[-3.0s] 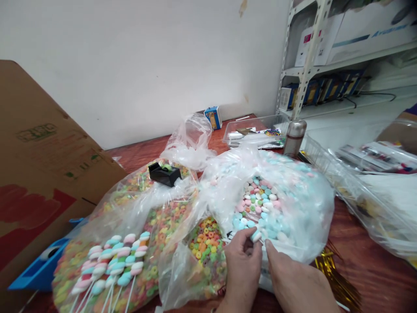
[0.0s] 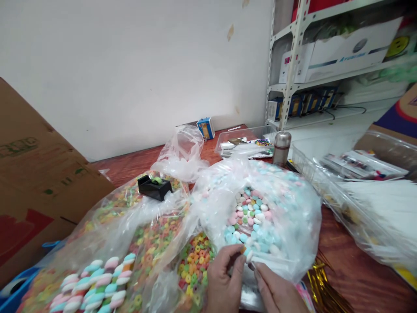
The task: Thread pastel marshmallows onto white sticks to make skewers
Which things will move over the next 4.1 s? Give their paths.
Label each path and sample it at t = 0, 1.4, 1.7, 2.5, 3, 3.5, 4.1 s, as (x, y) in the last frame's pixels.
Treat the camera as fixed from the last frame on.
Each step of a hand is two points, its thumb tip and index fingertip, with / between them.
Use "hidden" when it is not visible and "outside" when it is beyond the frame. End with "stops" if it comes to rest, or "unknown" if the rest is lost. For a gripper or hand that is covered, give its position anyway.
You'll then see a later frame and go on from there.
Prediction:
white skewer stick: hidden (260, 238) (260, 238) (269, 243) (265, 256) (260, 271) (257, 271)
blue and white marshmallow: hidden (260, 233) (259, 233) (265, 233) (263, 251) (261, 272) (256, 267)
orange cereal ring: (243, 250) hidden hidden (262, 225) (259, 242) (256, 262) (251, 259)
blue and pink marshmallow: hidden hidden hidden (255, 242) (234, 235) (241, 238) (246, 250)
left hand: (243, 259)/(245, 251) (245, 235)/(253, 236) (246, 239)/(250, 240) (265, 254)/(259, 239) (241, 236)/(236, 233) (245, 244)/(243, 238) (245, 262)/(251, 248)

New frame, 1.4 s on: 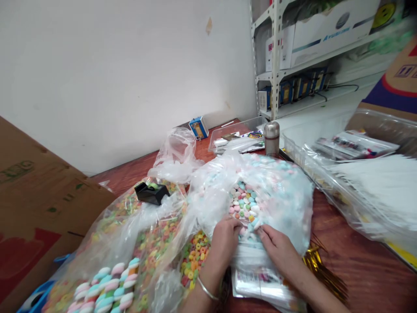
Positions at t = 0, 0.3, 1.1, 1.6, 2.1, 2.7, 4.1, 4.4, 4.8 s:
white skewer stick: (255, 230) (254, 230) (259, 235) (255, 248) (251, 263) (251, 262) (234, 271) (236, 272) (236, 264)
blue and white marshmallow: (254, 226) (254, 226) (255, 226) (254, 243) (252, 263) (249, 258) (237, 274) (239, 275) (239, 267)
orange cereal ring: hidden hidden (252, 219) (250, 235) (247, 254) (245, 252) (232, 266) (233, 268) (234, 259)
blue and pink marshmallow: hidden hidden (246, 235) (228, 231) (235, 233) (240, 244) (225, 258) (227, 260) (229, 251)
orange cereal ring: hidden hidden hidden hidden hidden hidden (215, 250) (219, 252) (223, 245)
left hand: (240, 229)/(248, 229) (242, 233)/(246, 233) (254, 246)/(250, 232) (233, 232)/(229, 228) (238, 238)/(237, 233) (240, 255)/(245, 242) (217, 253)/(215, 253) (220, 256)/(219, 254) (203, 252)/(209, 248)
right hand: (258, 229)/(260, 241) (257, 230)/(259, 242) (248, 239)/(246, 233) unknown

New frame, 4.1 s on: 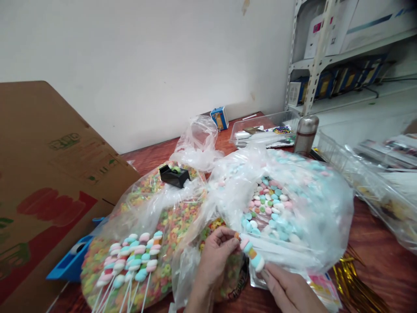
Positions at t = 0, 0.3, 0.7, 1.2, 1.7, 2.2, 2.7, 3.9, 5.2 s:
white skewer stick: (255, 259) (257, 260) (257, 253) (255, 257) (255, 262) (267, 252) (284, 251) (292, 213) (270, 225)
blue and white marshmallow: (258, 263) (260, 264) (260, 257) (257, 261) (257, 266) (267, 253) (283, 249) (294, 216) (270, 224)
orange cereal ring: (253, 254) (254, 256) (255, 248) (252, 253) (252, 257) (261, 245) hidden (291, 209) (266, 218)
blue and pink marshmallow: (246, 245) (247, 248) (250, 239) (246, 244) (246, 249) (255, 238) (279, 240) (288, 202) (261, 210)
orange cereal ring: (237, 236) (241, 239) (244, 233) (241, 237) (241, 242) (250, 231) hidden (285, 197) (257, 203)
pastel blue marshmallow: hidden hidden hidden hidden hidden hidden hidden (258, 219) (261, 236)
left hand: (240, 239)/(237, 239) (243, 242)/(241, 241) (222, 236)/(228, 233) (225, 239)/(231, 235) (240, 243)/(241, 237) (247, 225)/(248, 221) (271, 226)/(286, 234) (259, 218)/(263, 217) (260, 236)/(257, 223)
right hand: (263, 275)/(259, 288) (263, 274)/(260, 288) (264, 267)/(264, 283) (262, 272)/(262, 288) (262, 275)/(259, 290) (272, 267)/(266, 271) (284, 252)/(273, 249) (293, 222)/(285, 224) (266, 240)/(258, 233)

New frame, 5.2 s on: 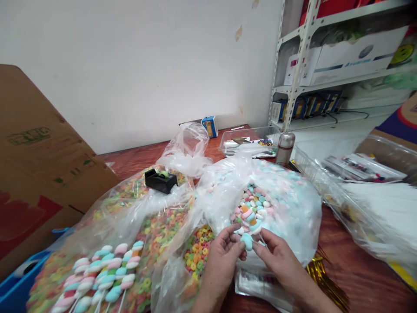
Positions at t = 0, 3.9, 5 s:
right hand: (252, 244)/(245, 238) (258, 271)/(250, 272) (257, 257)/(251, 251)

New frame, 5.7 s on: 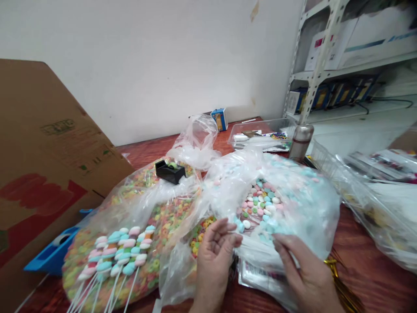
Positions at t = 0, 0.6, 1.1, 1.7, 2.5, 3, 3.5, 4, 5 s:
white skewer stick: (261, 243) (237, 213) (268, 229) (269, 231) (265, 234) (256, 237) (217, 249) (222, 252) (236, 252)
blue and white marshmallow: hidden hidden (246, 222) (250, 223) (250, 221) (251, 233) (223, 251) (222, 252) (235, 251)
orange cereal ring: hidden hidden hidden hidden hidden hidden hidden (212, 244) (229, 247)
left hand: (233, 232)/(230, 224) (244, 224)/(250, 222) (249, 220)/(248, 212) (258, 227)/(253, 215) (255, 226)/(251, 216) (255, 238)/(253, 228) (199, 248)/(206, 246) (213, 244)/(213, 242) (222, 240)/(222, 237)
right hand: (277, 247)/(271, 239) (250, 222)/(243, 220) (255, 225)/(255, 228) (258, 226)/(253, 219) (288, 267)/(268, 239) (267, 259)/(256, 246) (245, 264)/(233, 260) (241, 265)/(229, 258) (249, 266)/(244, 271)

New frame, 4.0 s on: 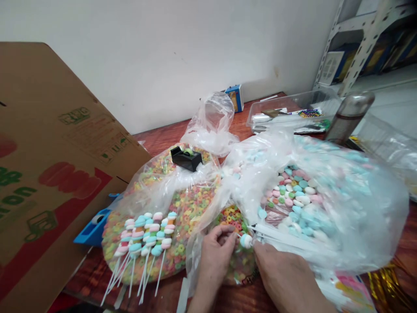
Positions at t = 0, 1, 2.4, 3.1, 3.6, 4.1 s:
white skewer stick: (246, 241) (262, 243) hidden (325, 202) (309, 227) (310, 227)
blue and white marshmallow: (246, 241) (261, 242) hidden (319, 188) (311, 225) (308, 225)
orange cereal ring: (235, 233) (254, 237) hidden (317, 181) (302, 216) (302, 217)
green cereal ring: hidden (247, 229) hidden (315, 177) (298, 213) (298, 213)
pink and white marshmallow: hidden hidden hidden (302, 203) (281, 196) (292, 202)
left hand: (237, 234)/(237, 231) (247, 230)/(246, 226) (289, 197)/(294, 198) (316, 209)/(305, 198) (290, 202)/(284, 192) (293, 209)/(299, 198)
right hand: (269, 256)/(254, 248) (278, 258)/(272, 262) (298, 194)/(293, 199) (310, 201)/(302, 204) (326, 240)/(316, 251) (319, 235)/(316, 250)

